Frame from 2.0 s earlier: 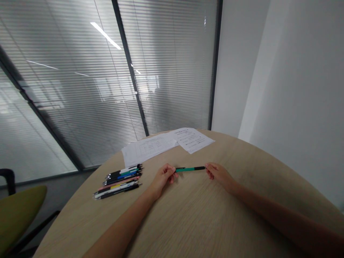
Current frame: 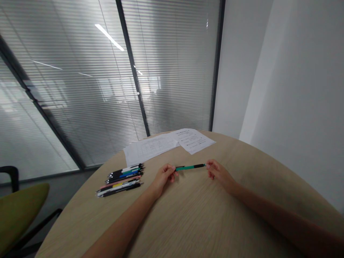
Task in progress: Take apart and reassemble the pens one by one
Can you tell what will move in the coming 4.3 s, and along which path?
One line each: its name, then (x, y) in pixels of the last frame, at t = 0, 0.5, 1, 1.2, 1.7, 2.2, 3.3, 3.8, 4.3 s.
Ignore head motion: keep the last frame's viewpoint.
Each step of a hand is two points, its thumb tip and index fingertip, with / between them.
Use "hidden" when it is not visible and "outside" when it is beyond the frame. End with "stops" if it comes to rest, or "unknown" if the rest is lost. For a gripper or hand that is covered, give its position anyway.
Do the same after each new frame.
right hand: (206, 165)/(206, 167) (211, 161)/(210, 167) (213, 166)/(214, 169) (212, 167)/(211, 169) (217, 165)/(215, 166) (220, 167)/(219, 169) (214, 166)/(212, 161) (208, 169)/(205, 167) (210, 168)/(208, 169)

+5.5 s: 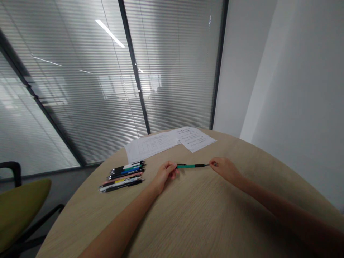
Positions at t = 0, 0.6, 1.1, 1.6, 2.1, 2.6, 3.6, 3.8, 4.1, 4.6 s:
green pen barrel: (188, 166) (188, 166) (187, 164) (182, 165) (180, 164) (180, 165) (188, 183) (189, 185) (191, 188) (189, 190)
black pen grip sleeve: (199, 166) (199, 166) (199, 162) (195, 164) (192, 163) (192, 167) (197, 193) (199, 196) (199, 197) (197, 200)
thin ink refill: (207, 165) (209, 164) (208, 162) (206, 162) (202, 164) (201, 169) (206, 157) (205, 160) (202, 162) (198, 167)
left hand: (178, 165)/(176, 169) (178, 165)/(175, 169) (176, 164)/(174, 168) (172, 163)/(170, 167) (169, 162)/(167, 166) (169, 161)/(167, 166) (178, 166)/(176, 174) (180, 169)/(176, 178) (181, 172)/(176, 179) (181, 175)/(176, 177)
right hand: (212, 165)/(210, 166) (214, 165)/(210, 165) (215, 162)/(210, 161) (216, 161)/(210, 162) (210, 164)/(208, 166) (209, 170)/(205, 172) (216, 163)/(213, 164) (215, 165)/(211, 166) (213, 167)/(209, 168) (210, 172)/(206, 174)

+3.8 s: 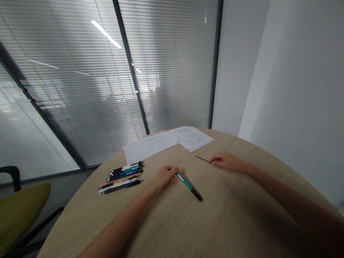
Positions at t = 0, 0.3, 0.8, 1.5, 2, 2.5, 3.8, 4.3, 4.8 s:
small metal pen tip cone: hidden hidden hidden (214, 162) (214, 162) hidden hidden (206, 153) (206, 154)
thin ink refill: (203, 159) (200, 162) (196, 167) (187, 170) (179, 166) (172, 166) (184, 162) (189, 160) (190, 161)
left hand: (179, 169)/(175, 177) (179, 172)/(175, 179) (180, 175)/(175, 176) (189, 171)/(190, 178) (179, 165)/(179, 170) (173, 164)/(172, 169) (185, 161)/(182, 168) (190, 158)/(188, 157) (183, 159)/(182, 161)
right hand: (213, 164)/(209, 165) (211, 166)/(207, 167) (208, 171)/(204, 173) (197, 179)/(193, 180) (199, 181)/(193, 178) (202, 158)/(200, 159) (212, 162)/(209, 161) (206, 154)/(204, 154) (208, 155)/(205, 151)

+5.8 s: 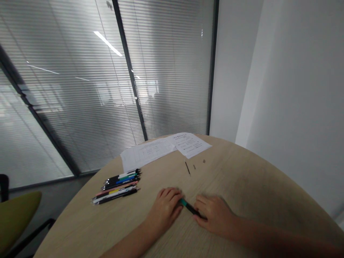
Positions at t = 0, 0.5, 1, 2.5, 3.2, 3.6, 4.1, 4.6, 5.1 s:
green pen barrel: (185, 204) (181, 196) (182, 194) (186, 200) (186, 200) (178, 191) (152, 179) (152, 179) (157, 171)
black pen grip sleeve: (192, 210) (192, 193) (194, 189) (182, 168) (177, 171) stops
left hand: (179, 207)/(184, 198) (175, 202)/(179, 197) (175, 200)/(178, 198) (180, 206)/(183, 203) (180, 207)/(183, 204) (172, 196)/(174, 195) (146, 183)/(147, 184) (147, 179)/(147, 181) (155, 168)/(158, 169)
right hand: (196, 216)/(196, 214) (197, 195)/(196, 195) (199, 190)/(197, 189) (183, 167)/(182, 165) (178, 171)/(177, 170) (184, 171)/(181, 163) (204, 194)/(198, 188) (214, 209)/(210, 208) (218, 212)/(213, 215)

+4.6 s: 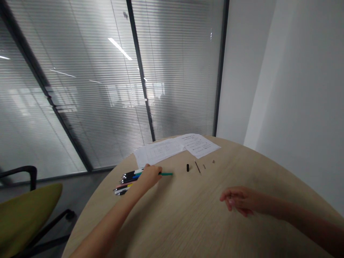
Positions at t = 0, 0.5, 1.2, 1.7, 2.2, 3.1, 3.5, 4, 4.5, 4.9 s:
green pen barrel: (165, 174) (170, 168) (173, 165) (172, 159) (207, 184) (197, 206) (201, 205) (202, 205) (192, 191) (189, 192)
small white plastic pen insert: hidden hidden (174, 173) (174, 172) (174, 172) (174, 172) (174, 173) (174, 173) (205, 175) (219, 191)
left hand: (160, 174)/(160, 177) (167, 164)/(171, 166) (168, 164)/(173, 161) (170, 157)/(171, 156) (201, 193)/(200, 200) (205, 220)/(199, 216) (206, 222)/(198, 217) (206, 223)/(199, 218) (192, 203)/(190, 203) (179, 198)/(185, 195)
right hand: (227, 203)/(222, 203) (230, 207)/(225, 211) (236, 225)/(227, 222) (237, 228)/(228, 225) (231, 218)/(222, 214) (187, 184)/(182, 180) (175, 172)/(174, 171) (177, 175)/(174, 177) (209, 179)/(204, 178) (218, 193)/(219, 192)

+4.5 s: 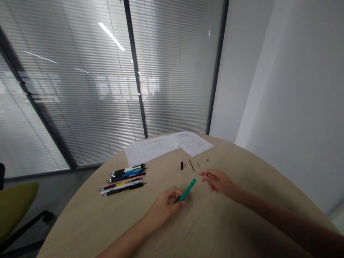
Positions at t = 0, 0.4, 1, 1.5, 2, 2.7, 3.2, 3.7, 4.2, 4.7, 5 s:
green pen barrel: (187, 191) (183, 192) (187, 196) (186, 196) (173, 178) (179, 184) (183, 191) stops
black pen grip sleeve: (182, 166) (182, 166) (182, 166) (182, 166) (182, 166) (186, 166) (199, 176) (200, 177) stops
small white plastic pen insert: (200, 174) (215, 191) (206, 189) (204, 188) hidden hidden hidden hidden hidden hidden hidden
left hand: (186, 204)/(183, 203) (173, 198)/(179, 195) (177, 202)/(182, 200) (177, 202)/(181, 200) (176, 188)/(174, 188) (178, 194)/(176, 194) (181, 201)/(180, 200) (180, 202)/(181, 202) stops
right hand: (203, 178)/(199, 178) (212, 192)/(213, 192) (207, 191)/(206, 191) (205, 191)/(200, 189) (197, 173)/(192, 171) (188, 165)/(186, 164) (203, 177)/(200, 174) stops

